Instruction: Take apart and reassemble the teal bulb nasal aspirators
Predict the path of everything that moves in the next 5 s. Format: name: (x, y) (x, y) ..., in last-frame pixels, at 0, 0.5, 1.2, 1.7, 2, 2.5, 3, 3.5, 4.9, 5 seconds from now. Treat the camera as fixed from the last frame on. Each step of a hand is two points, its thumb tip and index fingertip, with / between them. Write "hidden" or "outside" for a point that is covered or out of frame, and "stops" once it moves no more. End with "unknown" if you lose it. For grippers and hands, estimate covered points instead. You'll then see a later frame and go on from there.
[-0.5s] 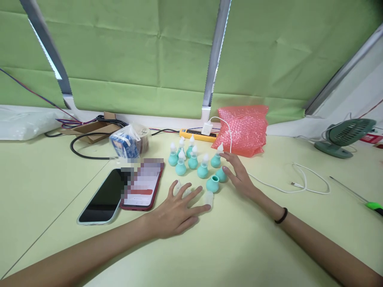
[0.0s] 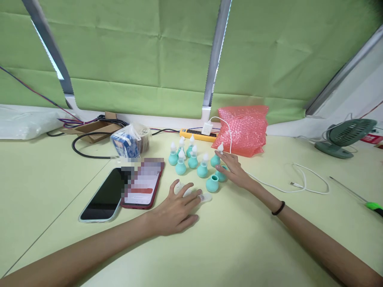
teal aspirator bulb: (215, 160) (248, 172) (219, 222) (223, 218) (220, 218) (220, 221) (219, 225) (218, 228) stops
clear plastic aspirator chamber: (205, 198) (192, 195) stops
clear plastic aspirator chamber: (235, 153) (257, 156) (206, 217) (207, 206) (205, 207) (204, 211) (202, 215) hidden hidden hidden
white silicone nozzle tip: (221, 147) (263, 146) (196, 216) (190, 205) (187, 183) (190, 184) stops
left hand: (198, 215)/(206, 199) (189, 202)/(191, 204) (201, 222)/(191, 221) (194, 205)/(183, 208) (187, 184)/(185, 179) (198, 214)/(206, 201) (198, 214)/(202, 216) (200, 216)/(201, 224) (191, 219)/(193, 224) (193, 219)/(195, 224)
right hand: (215, 167)/(215, 152) (237, 176)/(251, 155) (212, 228)/(204, 230) (213, 218)/(203, 215) (212, 219)/(202, 217) (213, 222)/(209, 208) (211, 226)/(208, 221) (210, 227)/(210, 229) (209, 228)/(209, 234) (209, 228)/(208, 233)

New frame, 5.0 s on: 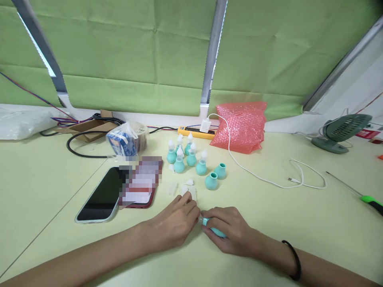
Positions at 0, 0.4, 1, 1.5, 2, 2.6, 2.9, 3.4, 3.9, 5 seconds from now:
teal aspirator bulb: (215, 228) (216, 230) (221, 222) (221, 230) (234, 217) (231, 182) (224, 181) stops
teal aspirator bulb: (201, 168) (201, 168) (201, 168) (201, 168) (201, 168) (201, 168) (201, 168) (201, 168) (207, 148) (216, 229)
clear plastic aspirator chamber: hidden (197, 222) (200, 216) (199, 233) (209, 241) (214, 200) (221, 197) stops
clear plastic aspirator chamber: (203, 159) (203, 159) (203, 159) (203, 159) (203, 159) (203, 159) (203, 159) (203, 159) (226, 138) (198, 225)
white silicone nozzle tip: (204, 154) (204, 154) (204, 154) (204, 154) (204, 154) (204, 154) (204, 154) (216, 146) (234, 134) (188, 225)
left hand: (191, 217)/(193, 222) (187, 187)/(188, 192) (205, 225)/(195, 211) (207, 238)/(195, 245) (209, 246)/(203, 237) (208, 234)/(221, 220) (203, 226)/(210, 214) (197, 222)/(202, 214) (190, 220)/(196, 213) (203, 226)/(186, 232)
right hand: (208, 226)/(207, 231) (207, 228)/(208, 232) (210, 225)/(210, 215) (208, 248)/(211, 230) (231, 215)/(221, 213) (229, 177)/(231, 172) (226, 179)/(228, 179) (207, 170)/(203, 155) (215, 148)/(226, 126) (204, 235)/(201, 226)

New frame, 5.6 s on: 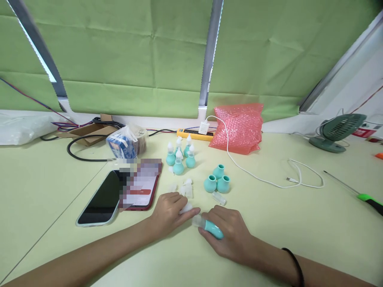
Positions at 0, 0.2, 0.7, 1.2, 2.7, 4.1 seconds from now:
teal aspirator bulb: (214, 230) (213, 233) (214, 227) (219, 221) (214, 225) (211, 225)
white silicone nozzle tip: (187, 209) (197, 201) (194, 197) stops
left hand: (198, 208)/(182, 216) (196, 201)/(191, 202) (186, 207)/(198, 204) (201, 223)/(203, 217) (195, 220)/(200, 218) (186, 199)/(183, 205)
right hand: (203, 228)/(202, 223) (203, 233)/(202, 228) (203, 227)/(202, 223) (206, 217)/(206, 218) (203, 226)/(202, 218) (199, 229)/(201, 218)

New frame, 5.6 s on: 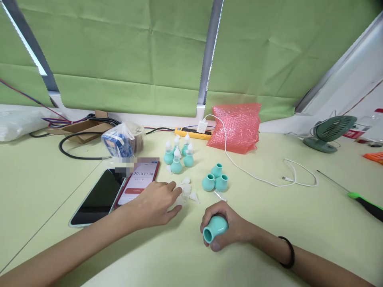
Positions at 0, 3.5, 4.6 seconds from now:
teal aspirator bulb: (216, 228) hidden (234, 174)
teal aspirator bulb: (189, 160) (215, 181) (218, 223)
clear plastic aspirator chamber: (190, 152) (201, 168) (198, 217)
white silicone nozzle tip: (190, 147) (191, 160) (190, 181)
right hand: (211, 253)/(206, 233) (205, 182)/(206, 177) (206, 228)/(204, 215)

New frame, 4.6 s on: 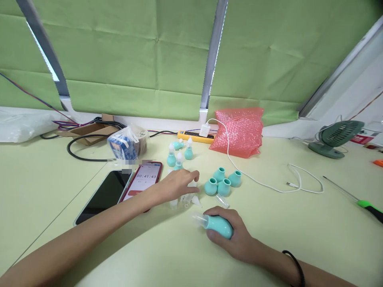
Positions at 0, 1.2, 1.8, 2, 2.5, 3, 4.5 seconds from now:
teal aspirator bulb: (220, 226) (225, 219) (223, 222) (224, 220) (224, 220) (221, 223) (223, 224)
clear plastic aspirator chamber: (200, 220) (213, 201) (212, 202) (212, 202) (212, 202) hidden (209, 204)
white silicone nozzle tip: (193, 183) hidden (197, 168) stops
left hand: (200, 189)/(196, 182) (206, 194)/(202, 203) (207, 198)/(204, 202) (204, 195)/(203, 198) (204, 199)/(198, 207) (195, 197)/(197, 206) (205, 202)/(205, 210)
right hand: (209, 231)/(206, 218) (220, 198)/(212, 214) (215, 202)/(215, 220) (217, 199)/(210, 214) (217, 199)/(211, 215) (213, 203)/(210, 220) (216, 204)/(213, 220)

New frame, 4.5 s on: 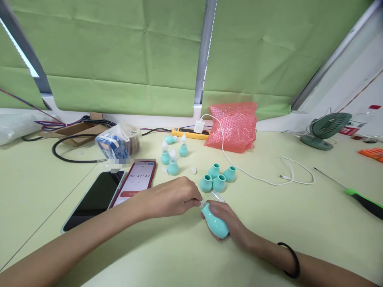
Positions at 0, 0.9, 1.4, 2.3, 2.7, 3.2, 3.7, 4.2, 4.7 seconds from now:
teal aspirator bulb: (216, 223) (218, 218) (218, 222) (216, 224) (213, 236) (211, 252) (219, 233) (235, 181) (232, 184)
clear plastic aspirator chamber: (202, 203) (201, 201) (201, 199) (201, 205) (200, 209) (199, 215) (194, 186) stops
left hand: (197, 202)/(197, 210) (196, 198)/(193, 206) (194, 196)/(194, 199) (203, 191)/(197, 194) (208, 211)/(190, 219) (210, 202)/(191, 212) (189, 189)/(197, 182) (185, 163)/(190, 153) (176, 155)/(181, 150)
right hand: (208, 204)/(206, 219) (210, 199)/(209, 215) (210, 203)/(207, 217) (206, 215)/(208, 222) (205, 234)/(207, 242) (206, 259)/(204, 256) (212, 243)/(209, 237) (234, 177)/(234, 177) (230, 178)/(234, 179)

